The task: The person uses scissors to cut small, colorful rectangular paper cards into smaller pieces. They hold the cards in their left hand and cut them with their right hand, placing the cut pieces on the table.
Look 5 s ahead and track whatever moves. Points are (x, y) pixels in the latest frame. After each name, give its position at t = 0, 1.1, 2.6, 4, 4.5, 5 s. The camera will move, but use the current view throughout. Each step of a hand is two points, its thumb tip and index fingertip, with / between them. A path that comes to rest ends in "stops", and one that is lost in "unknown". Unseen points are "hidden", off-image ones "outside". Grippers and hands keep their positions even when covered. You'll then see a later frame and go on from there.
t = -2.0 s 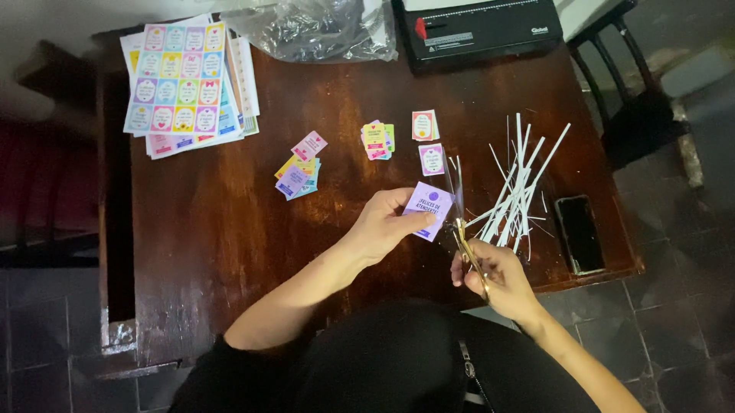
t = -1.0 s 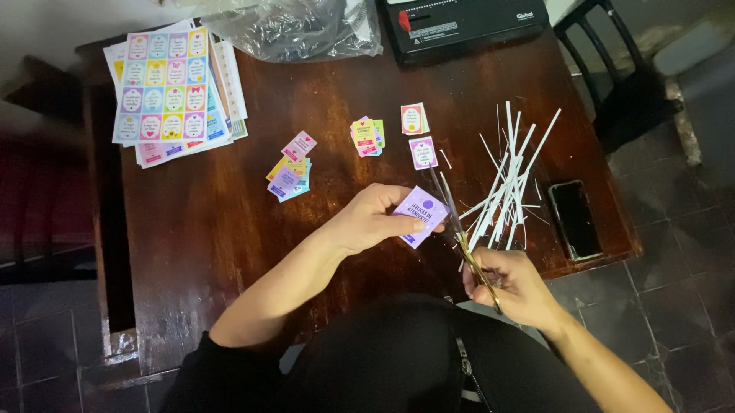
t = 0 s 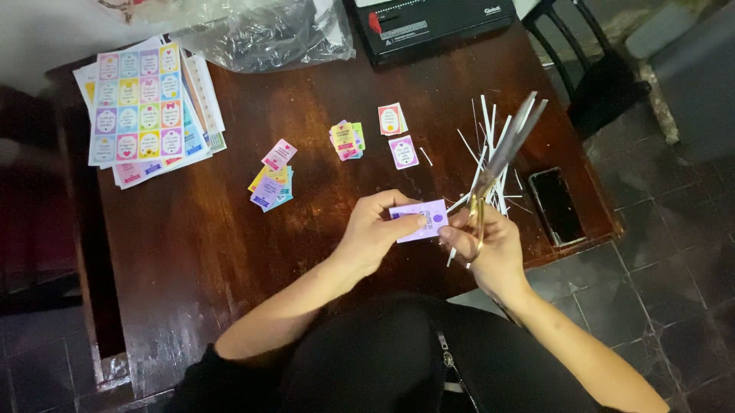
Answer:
gold-handled scissors: (479, 195) (429, 228) (433, 235) (447, 232) stops
purple card with round emblem: (419, 220) (380, 198) (388, 205) (406, 198) stops
left hand: (422, 221)/(421, 217) (382, 194)/(373, 196) (388, 202)/(382, 202) (409, 194)/(409, 189) stops
right hand: (445, 233)/(453, 229) (440, 281)/(445, 278) (435, 284)/(451, 286) (450, 287)/(446, 280) (452, 289)/(450, 282) (451, 296)/(462, 286)

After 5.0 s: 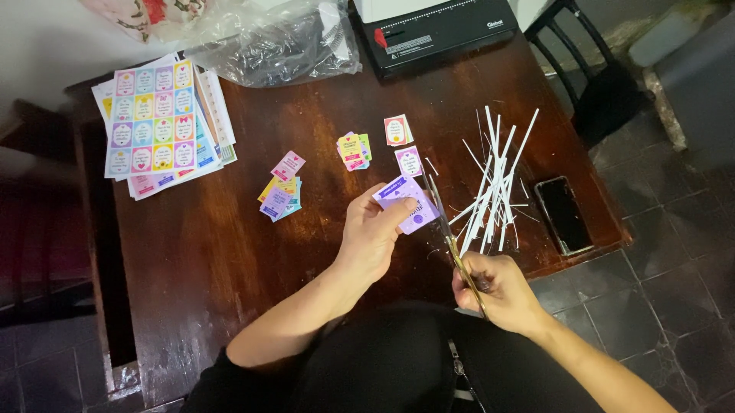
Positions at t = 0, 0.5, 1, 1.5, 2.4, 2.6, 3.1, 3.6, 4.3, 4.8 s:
gold-handled scissors: (450, 242) (453, 234) (451, 235) (454, 238) (452, 243) (451, 244) (453, 248) (454, 246) (459, 249) (525, 237)
purple card with round emblem: (405, 204) (414, 219) (416, 226) (412, 221) (412, 233) (410, 235) (414, 236) (412, 236) (413, 214) (346, 143)
left hand: (409, 204)/(412, 191) (422, 221)/(424, 210) (425, 228)/(428, 215) (420, 225)/(425, 213) (420, 240)/(420, 237) (419, 243)/(422, 239) (422, 243)/(428, 235) (418, 244)/(422, 238) (410, 223)/(414, 215) (347, 150)/(344, 144)
right hand: (455, 300)/(466, 291) (458, 290)/(460, 281) (458, 290)/(463, 281) (466, 296)/(470, 291) (465, 299)/(467, 291) (466, 302)/(468, 292) (465, 302)/(464, 294) (465, 304)/(470, 294) (474, 306)/(477, 301) (527, 279)/(515, 282)

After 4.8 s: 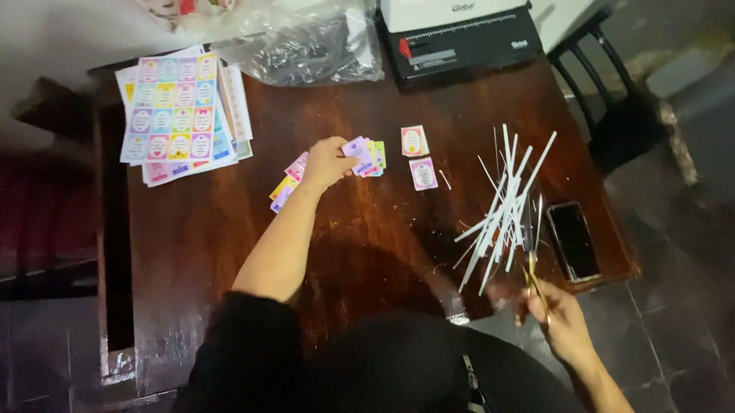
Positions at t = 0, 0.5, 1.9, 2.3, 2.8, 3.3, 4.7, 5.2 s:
gold-handled scissors: (531, 258) (520, 261) (443, 241) (460, 252) (462, 251) (464, 253) (460, 246) (460, 245)
pink card with heart: (297, 166) (297, 166) (404, 217) (428, 233) (431, 237) (429, 238) (423, 217) (423, 223)
left hand: (358, 161)/(356, 155) (297, 171)/(282, 162) (398, 217)/(399, 220) (420, 229)/(416, 238) (424, 235)/(420, 245) (422, 237)/(417, 246) (430, 226)/(437, 216) (434, 230)/(439, 221)
right hand: (531, 301)/(518, 303) (525, 296)/(513, 301) (443, 293)/(446, 282) (458, 301)/(453, 287) (463, 302)/(454, 289) (466, 309)/(465, 296) (467, 301)/(455, 290) (464, 299)/(457, 289)

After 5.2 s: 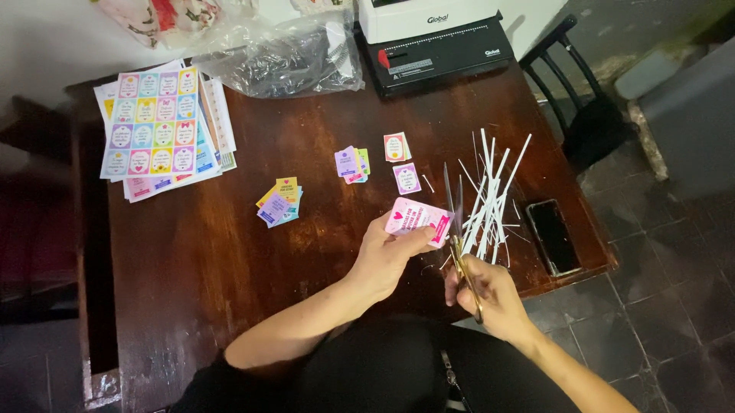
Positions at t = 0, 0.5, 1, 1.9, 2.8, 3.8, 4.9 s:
gold-handled scissors: (456, 243) (458, 246) (470, 262) (463, 250) (467, 253) (477, 272) (499, 260)
pink card with heart: (419, 223) (421, 224) (426, 229) (435, 227) (435, 229) (442, 236) (438, 231)
left hand: (429, 230)/(434, 220) (429, 232)/(434, 223) (430, 241)/(435, 231) (445, 227)/(446, 222) (444, 229)/(448, 221) (450, 246)/(453, 237) (443, 242)/(442, 235)
right hand: (461, 297)/(454, 288) (465, 301)/(457, 294) (485, 326)/(487, 314) (464, 299)/(452, 287) (467, 307)/(463, 297) (485, 337)/(490, 327) (494, 301)/(494, 309)

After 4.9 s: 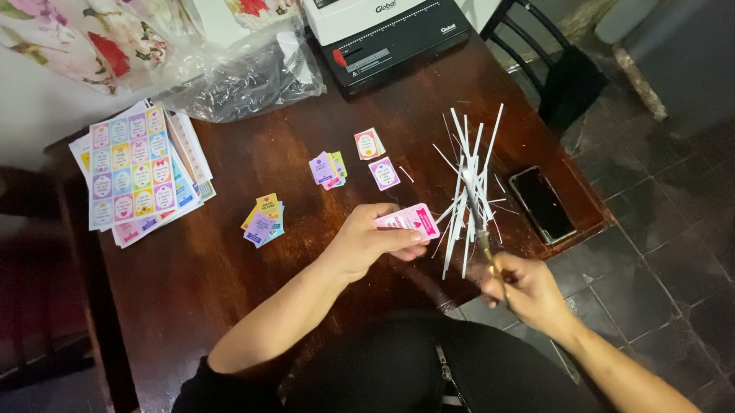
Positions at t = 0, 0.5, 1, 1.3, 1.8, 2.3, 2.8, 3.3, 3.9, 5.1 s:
gold-handled scissors: (483, 241) (507, 244) (495, 242) (476, 241) (480, 243) (469, 246) (411, 232) (415, 235) (418, 240) (432, 244)
pink card with heart: (408, 225) (327, 168) stops
purple card with bunting: (260, 228) (260, 228) (260, 228) (260, 228) (261, 221) (264, 209) (350, 232) (358, 239) (359, 241) (343, 238)
left hand: (416, 234)/(416, 228) (321, 173)/(319, 160) (266, 198)/(245, 192) (282, 210)/(256, 203) (272, 237)/(241, 222) (279, 213)/(276, 209) (374, 232)/(378, 215) (382, 236)/(383, 225) (382, 239)/(384, 227) (368, 238)/(365, 239)
right hand: (484, 283)/(487, 291) (506, 285)/(507, 294) (496, 279)/(495, 285) (483, 281)/(484, 284) (488, 284)/(487, 290) (476, 292)/(480, 291) (424, 287)/(426, 277) (428, 292)/(432, 281) (432, 295)/(438, 285) (450, 301)/(459, 291)

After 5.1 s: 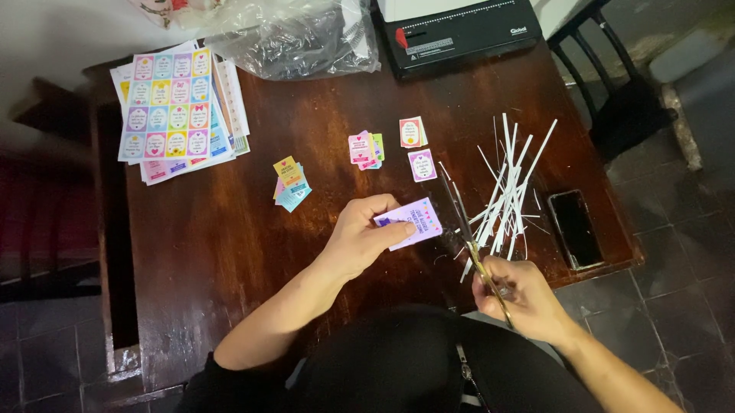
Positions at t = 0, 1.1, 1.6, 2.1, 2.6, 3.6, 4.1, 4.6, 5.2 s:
gold-handled scissors: (472, 247) (456, 251) (459, 254) (493, 210) (459, 230) (458, 245) (454, 249) stops
purple card with bunting: (409, 224) (414, 247) (412, 234) (428, 249) (422, 231) (417, 229) (409, 221) (405, 223) (411, 244)
left hand: (411, 228)/(407, 228) (416, 252)/(404, 251) (409, 240)/(411, 232) (423, 255)/(422, 246) (423, 227)/(418, 229) (417, 226)/(413, 226) (411, 219)/(409, 220) (409, 220)/(406, 222) (418, 243)/(407, 245)
right hand: (485, 308)/(488, 299) (472, 313)/(477, 301) (476, 317)/(483, 303) (458, 261)/(468, 252) (461, 286)/(463, 286) (471, 308)/(473, 299) stops

